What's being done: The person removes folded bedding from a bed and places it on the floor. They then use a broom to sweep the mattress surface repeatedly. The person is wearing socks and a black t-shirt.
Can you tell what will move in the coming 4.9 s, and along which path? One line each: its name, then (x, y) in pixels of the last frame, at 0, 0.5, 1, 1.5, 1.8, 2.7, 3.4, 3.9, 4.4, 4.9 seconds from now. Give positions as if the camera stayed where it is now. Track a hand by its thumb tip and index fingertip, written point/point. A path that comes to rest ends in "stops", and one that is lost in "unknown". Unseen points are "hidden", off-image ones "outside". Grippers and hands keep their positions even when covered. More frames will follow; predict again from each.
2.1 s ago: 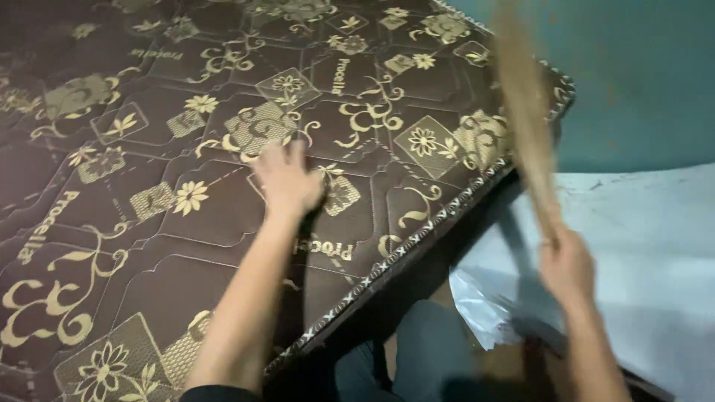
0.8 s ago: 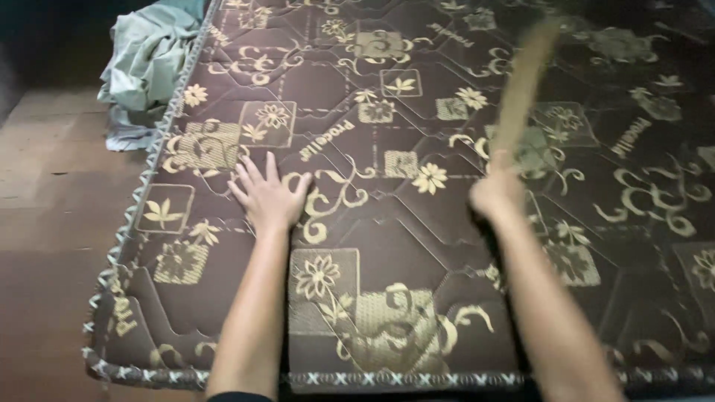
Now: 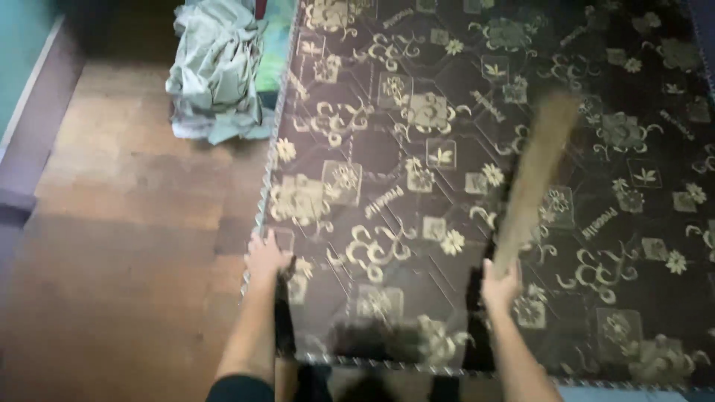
straw stick hand broom: (530, 190) (296, 190) (455, 184) (400, 187) (323, 196) (259, 195) (388, 201) (253, 132) (420, 217) (291, 115)
left hand: (294, 257)/(272, 235) (281, 255)/(269, 241) (278, 250)/(268, 237) (280, 259)/(265, 235) (278, 245)/(262, 225) (96, 232)/(97, 220) (144, 172)/(148, 163) (190, 142)/(194, 136) (201, 127)/(206, 122) (203, 132)/(203, 128)
right hand: (482, 267)/(508, 266) (318, 266)/(328, 257) (421, 258)/(422, 267) (377, 236)/(371, 254) (358, 263)/(361, 271) (208, 236)/(228, 250) (325, 219)/(327, 236) (232, 199)/(250, 209) (364, 213)/(349, 226) (265, 171)/(273, 184)

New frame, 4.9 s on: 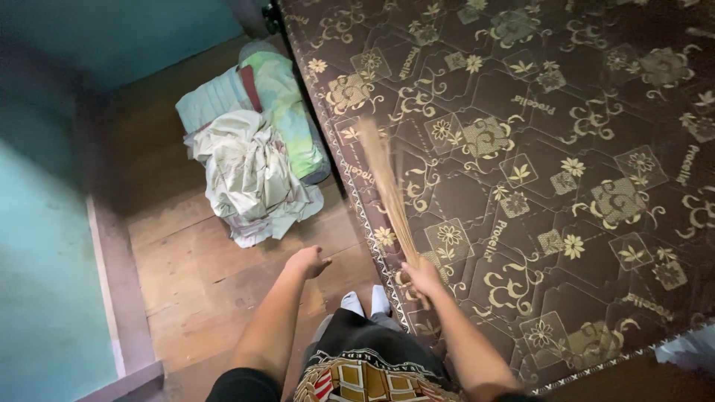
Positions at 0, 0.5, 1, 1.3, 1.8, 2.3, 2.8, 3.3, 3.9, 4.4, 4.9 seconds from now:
straw stick hand broom: (393, 207) (545, 256) (401, 190) (454, 174) (441, 150) (458, 144) (446, 111) (382, 64) (419, 56) (409, 37) (351, 72)
left hand: (331, 258)/(320, 251) (338, 241)/(329, 233) (302, 210)/(294, 206) (326, 187)/(320, 182) (302, 190)/(295, 188) (341, 167)/(335, 165) (323, 139)/(323, 131) (298, 105)/(294, 105) (267, 115)/(266, 109) (303, 107)/(301, 105) (276, 120)/(271, 123)
right hand: (403, 266)/(412, 271) (489, 262)/(479, 277) (385, 240)/(398, 246) (442, 241)/(453, 255) (407, 183)/(405, 196) (440, 195)/(445, 205) (415, 144)/(414, 163) (375, 115)/(376, 122) (386, 84)/(390, 98) (386, 92)/(394, 103) (332, 112)/(339, 118)

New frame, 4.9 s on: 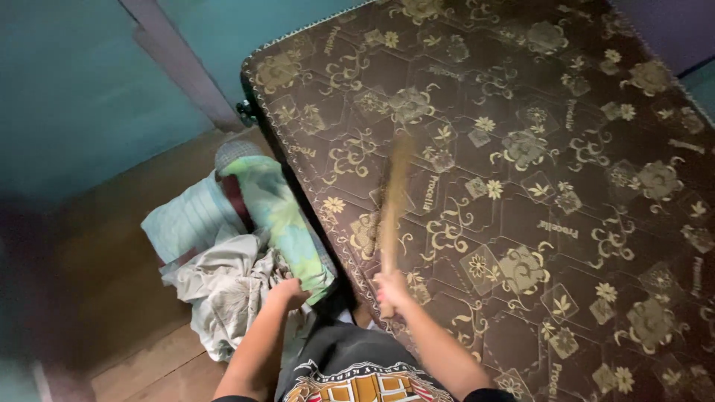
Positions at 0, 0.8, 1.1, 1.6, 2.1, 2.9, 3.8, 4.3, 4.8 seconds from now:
straw stick hand broom: (390, 223) (428, 242) (338, 230) (468, 206) (307, 221) (388, 170) (550, 148) (369, 80) (460, 110)
left hand: (313, 292)/(302, 287) (317, 278)/(307, 273) (305, 283)/(296, 278) (296, 293)/(287, 289) (274, 301)/(262, 295) (309, 232)/(298, 216) (325, 194)/(329, 179) stops
right hand: (378, 274)/(383, 276) (399, 288)/(400, 298) (355, 291)/(364, 289) (420, 249)/(421, 262) (330, 280)/(339, 281) (365, 231)/(371, 232) (492, 172)/(497, 174) (371, 129)/(377, 130) (419, 161)/(423, 166)

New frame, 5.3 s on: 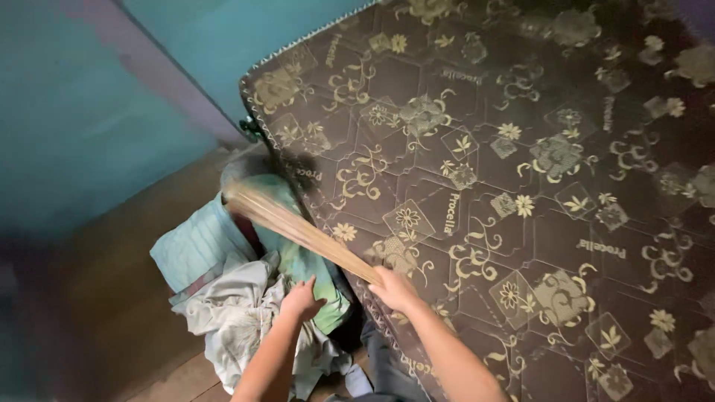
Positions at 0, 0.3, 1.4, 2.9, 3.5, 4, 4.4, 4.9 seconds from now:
straw stick hand broom: (308, 237) (485, 269) outside outside outside outside outside outside
left hand: (326, 301)/(314, 277) (320, 366)/(309, 339) outside outside outside outside outside outside
right hand: (368, 290)/(370, 275) (468, 347)/(476, 345) outside outside outside outside outside outside

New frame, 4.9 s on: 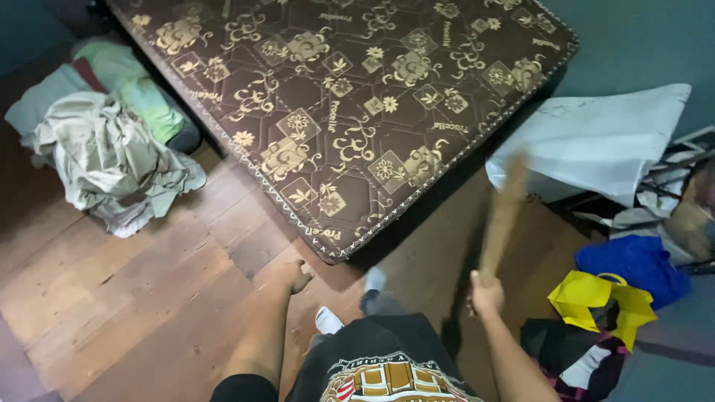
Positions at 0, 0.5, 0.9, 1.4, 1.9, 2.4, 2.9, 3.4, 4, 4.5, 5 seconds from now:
straw stick hand broom: (499, 229) (382, 215) (549, 175) (461, 144) (552, 102) (494, 54) (545, 32) (481, 23) (493, 9) (500, 35) (391, 13)
left hand: (313, 274)/(304, 262) (350, 246)/(339, 235) (406, 218)/(393, 209) (431, 192)/(417, 186) (420, 142)/(409, 137) (438, 106)/(422, 110) (466, 74)/(447, 78) (465, 65)/(446, 68) (424, 56)/(408, 41) (417, 65)/(405, 47) (422, 65)/(403, 48)
right hand: (468, 274)/(477, 282) (445, 255)/(445, 247) (551, 221)/(555, 226) (520, 192)/(515, 183) (560, 142)/(570, 153) (529, 102)/(530, 108) (560, 72)/(560, 77) (530, 63)/(531, 64) (525, 41)/(528, 52) (513, 70)/(513, 81) (442, 23)/(441, 22)

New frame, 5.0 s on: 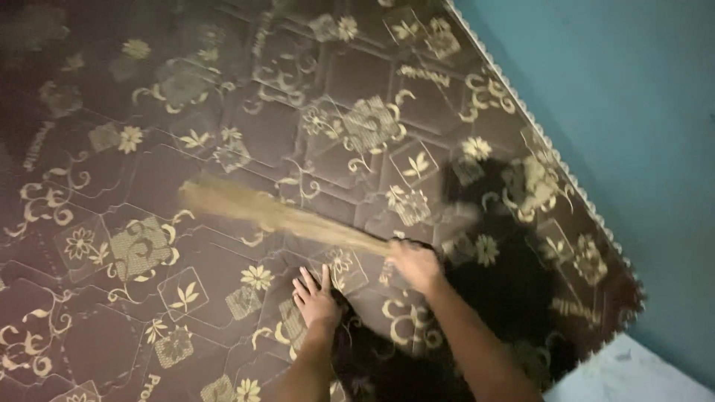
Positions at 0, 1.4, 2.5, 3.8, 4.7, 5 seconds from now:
straw stick hand broom: (299, 224) (559, 373) outside outside outside outside
left hand: (346, 307)/(324, 266) (348, 327)/(317, 290) outside outside outside outside
right hand: (389, 260)/(392, 250) outside outside outside outside outside

